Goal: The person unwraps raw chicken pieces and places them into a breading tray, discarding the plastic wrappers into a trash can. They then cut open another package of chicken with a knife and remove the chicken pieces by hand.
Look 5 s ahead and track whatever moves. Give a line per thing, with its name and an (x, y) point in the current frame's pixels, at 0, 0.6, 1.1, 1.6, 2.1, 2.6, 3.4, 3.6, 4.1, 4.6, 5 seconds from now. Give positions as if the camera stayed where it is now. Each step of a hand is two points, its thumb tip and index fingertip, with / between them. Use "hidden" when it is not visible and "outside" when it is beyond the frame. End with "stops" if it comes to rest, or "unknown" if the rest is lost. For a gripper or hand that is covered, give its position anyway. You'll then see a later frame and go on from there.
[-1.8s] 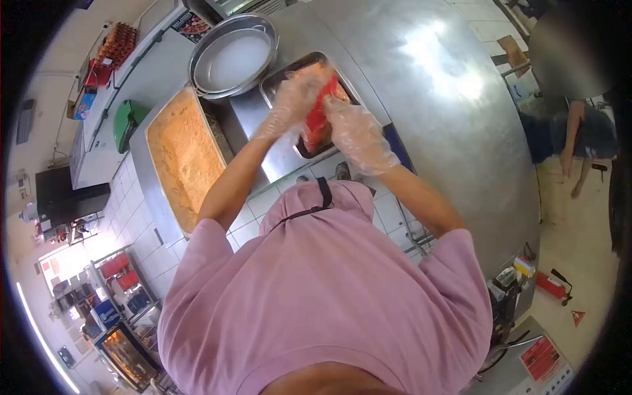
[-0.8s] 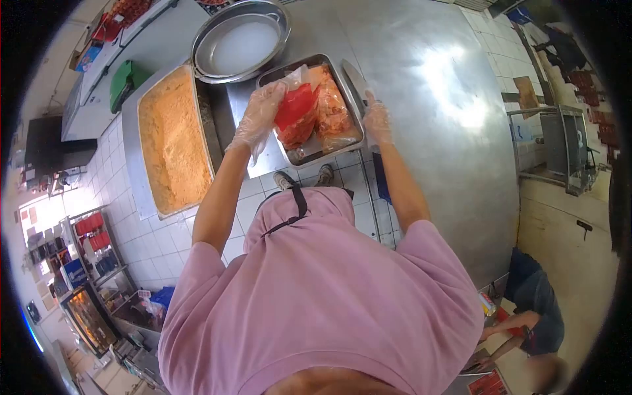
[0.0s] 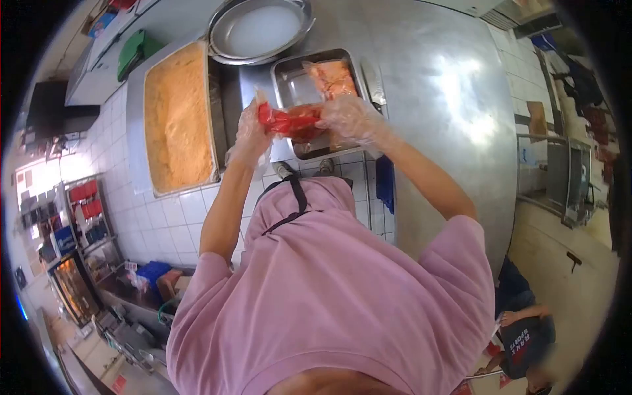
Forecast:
red and clear plastic chicken bag: (291, 119) (284, 119) (288, 117) (278, 112) (256, 117) (232, 116) (234, 114) (252, 116) (275, 137) (289, 135) (286, 134)
raw chicken piece: hidden hidden hidden hidden (276, 38) (195, 64) (185, 82) stops
left hand: (268, 104)/(268, 109) (275, 104)/(271, 88) (258, 85)/(276, 102) (248, 82)/(265, 96) (220, 88)/(244, 98) (209, 97)/(230, 91) (213, 93)/(232, 89) (215, 96)/(238, 96) (245, 94)/(274, 110) (252, 84)/(280, 94) (252, 77)/(289, 87)
right hand: (330, 124)/(325, 121) (301, 130)/(303, 130) (311, 125)/(308, 120) (304, 116)/(294, 108) (245, 32)/(238, 39) (178, 74)/(176, 72) (133, 72)/(140, 71) (181, 68)/(191, 68) (322, 115)/(301, 102) (325, 113)/(318, 106) (323, 114)/(324, 102)

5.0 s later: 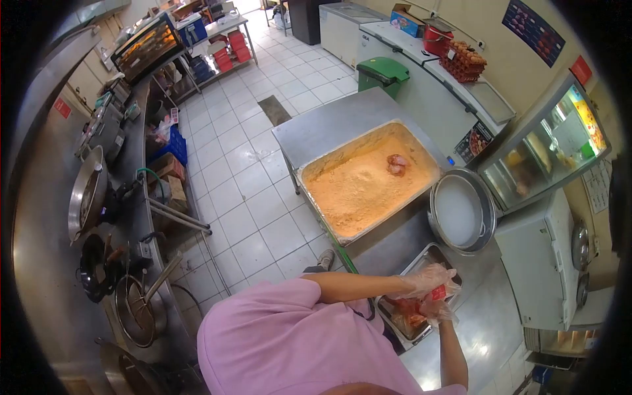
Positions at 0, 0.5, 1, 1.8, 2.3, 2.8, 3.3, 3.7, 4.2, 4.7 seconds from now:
red and clear plastic chicken bag: (420, 304) (423, 306) (432, 294) (431, 288) (429, 304) (425, 310) (428, 308) (426, 300) (423, 300) (415, 311)
handful of raw chicken pieces: hidden hidden (449, 293) (403, 181) (397, 183) stops
raw chicken piece: hidden hidden hidden hidden hidden hidden hidden (457, 300) (396, 174) (396, 174)
left hand: (454, 270)/(449, 291) (456, 275)/(451, 290) (451, 256)/(454, 272) (446, 259)/(445, 265) (448, 290)/(442, 292) (448, 292)/(443, 300) (449, 293)/(446, 293) (446, 261)/(450, 278) (442, 264)/(446, 281) (443, 287)/(441, 293)
right hand: (421, 303)/(426, 297) (421, 313)/(421, 303) (443, 296)/(443, 280) (435, 158)/(430, 157) (421, 299)/(425, 286) (416, 312)/(418, 301) (418, 313)/(419, 302) (453, 299)/(454, 287) (474, 215)/(464, 206) (422, 294)/(422, 287)

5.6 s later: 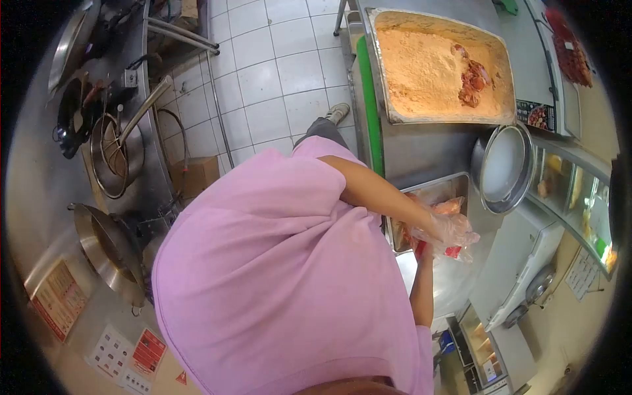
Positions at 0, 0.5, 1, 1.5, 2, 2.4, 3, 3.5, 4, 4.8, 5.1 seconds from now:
red and clear plastic chicken bag: (440, 247) (446, 244) (445, 249) (453, 251) (462, 242) (468, 246) (447, 229) (438, 232) (433, 230) (439, 238) (463, 248)
raw chicken piece: hidden hidden hidden hidden (474, 235) (503, 126) (489, 92) stops
large handful of raw chicken: hidden hidden hidden hidden hidden hidden hidden hidden hidden (408, 221) (430, 226)
left hand: (474, 247)/(463, 243) (480, 243)/(467, 239) (480, 241)/(474, 238) (484, 242)/(468, 249) (499, 233)/(481, 241) (493, 235)/(476, 247) (481, 220)/(456, 227) (476, 239)/(456, 241) (471, 231)/(451, 228) (489, 229)/(472, 237) (444, 244)/(470, 227)
right hand: (432, 228)/(424, 217) (439, 228)/(429, 216) (448, 230)/(441, 218) (408, 231)/(414, 230) (496, 249)/(493, 252) (536, 146)/(527, 138) (452, 238)/(455, 230) (436, 211)/(441, 202) (423, 199)/(428, 191) (433, 234)/(436, 226) (444, 239)/(446, 229)

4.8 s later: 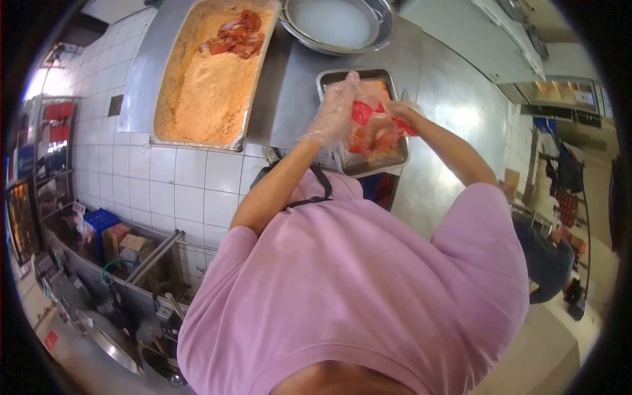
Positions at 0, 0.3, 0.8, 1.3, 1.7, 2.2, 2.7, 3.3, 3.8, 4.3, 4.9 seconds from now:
red and clear plastic chicken bag: (375, 126) (399, 99) (396, 96) (385, 71) (384, 107) (375, 110) (386, 83) (420, 82) (291, 86) (113, 44) (107, 17)
large handful of raw chicken: (373, 136) (382, 116) (403, 101) (451, 79) (298, 14) (229, 35) stops
left hand: (356, 75)/(366, 98) (376, 128)/(369, 88) (351, 92)/(358, 89) (344, 71)/(357, 68) (351, 87)/(361, 88) (342, 81)/(353, 82) (346, 74)/(365, 75) (262, 122)/(290, 114) (63, 177)/(64, 152) (62, 169)/(66, 167) (75, 136)/(81, 143)
right hand: (383, 122)/(377, 115) (386, 116)/(377, 109) (409, 97)/(399, 87) (447, 50)/(440, 68) outside outside (421, 79)/(454, 66) (442, 86)/(443, 81) (250, 88)/(292, 84) (81, 55)/(97, 41) (90, 21)/(98, 14)

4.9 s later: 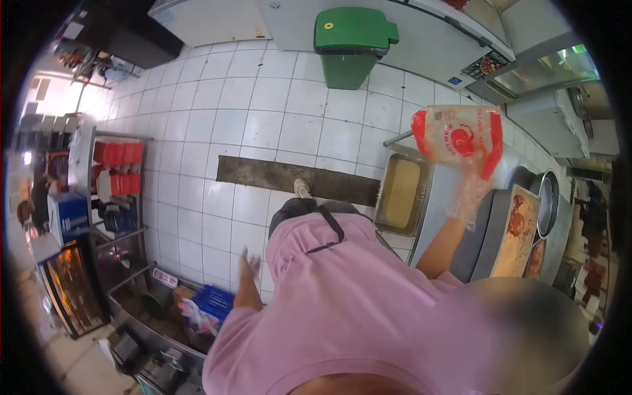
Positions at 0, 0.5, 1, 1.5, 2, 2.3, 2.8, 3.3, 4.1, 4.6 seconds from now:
red and clear plastic chicken bag: (458, 140) (435, 110) (403, 66) (341, 51) (343, 39) (343, 39) (343, 39) hidden hidden hidden
green trash can lid: (354, 30) (354, 30) (354, 31) (364, 9) (362, 15) stops
clear plastic scrap: hidden hidden hidden hidden (299, 225) (299, 225) (299, 225) (299, 225) (311, 131) hidden
left hand: (244, 248)/(246, 253) (306, 32)/(299, 38) (323, 25)/(329, 34) (336, 1)/(336, 7) (339, 5)/(335, 11) (329, 9)/(328, 19) (325, 59)/(325, 64) (317, 164)/(314, 162) (326, 136)/(326, 135) (333, 40)/(337, 41)
right hand: (475, 152)/(480, 146) (457, 109)/(456, 111) (408, 56)/(417, 61) (352, 44)/(352, 52) (328, 30)/(329, 48) (261, 100)/(264, 135) (220, 180)/(218, 202) (289, 212)/(289, 227) (316, 136)/(317, 134) (295, 157)/(296, 163)

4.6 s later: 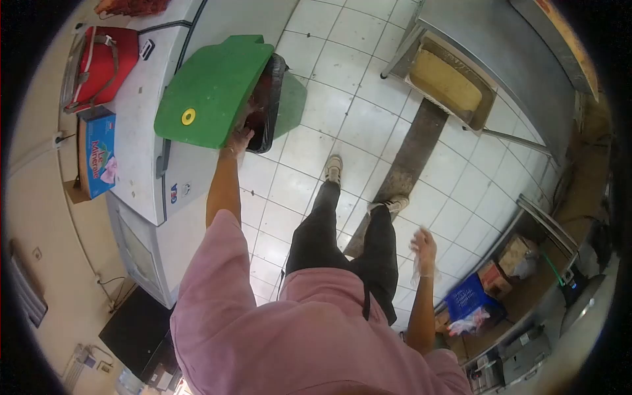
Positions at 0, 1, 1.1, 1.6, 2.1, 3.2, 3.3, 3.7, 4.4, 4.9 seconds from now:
left hand: (249, 131)/(249, 124) (502, 175)/(499, 162) (551, 191)/(551, 165) unknown
right hand: (419, 234)/(420, 229) (509, 265)/(513, 262) (531, 254)/(535, 254) (558, 247)/(554, 243) unknown

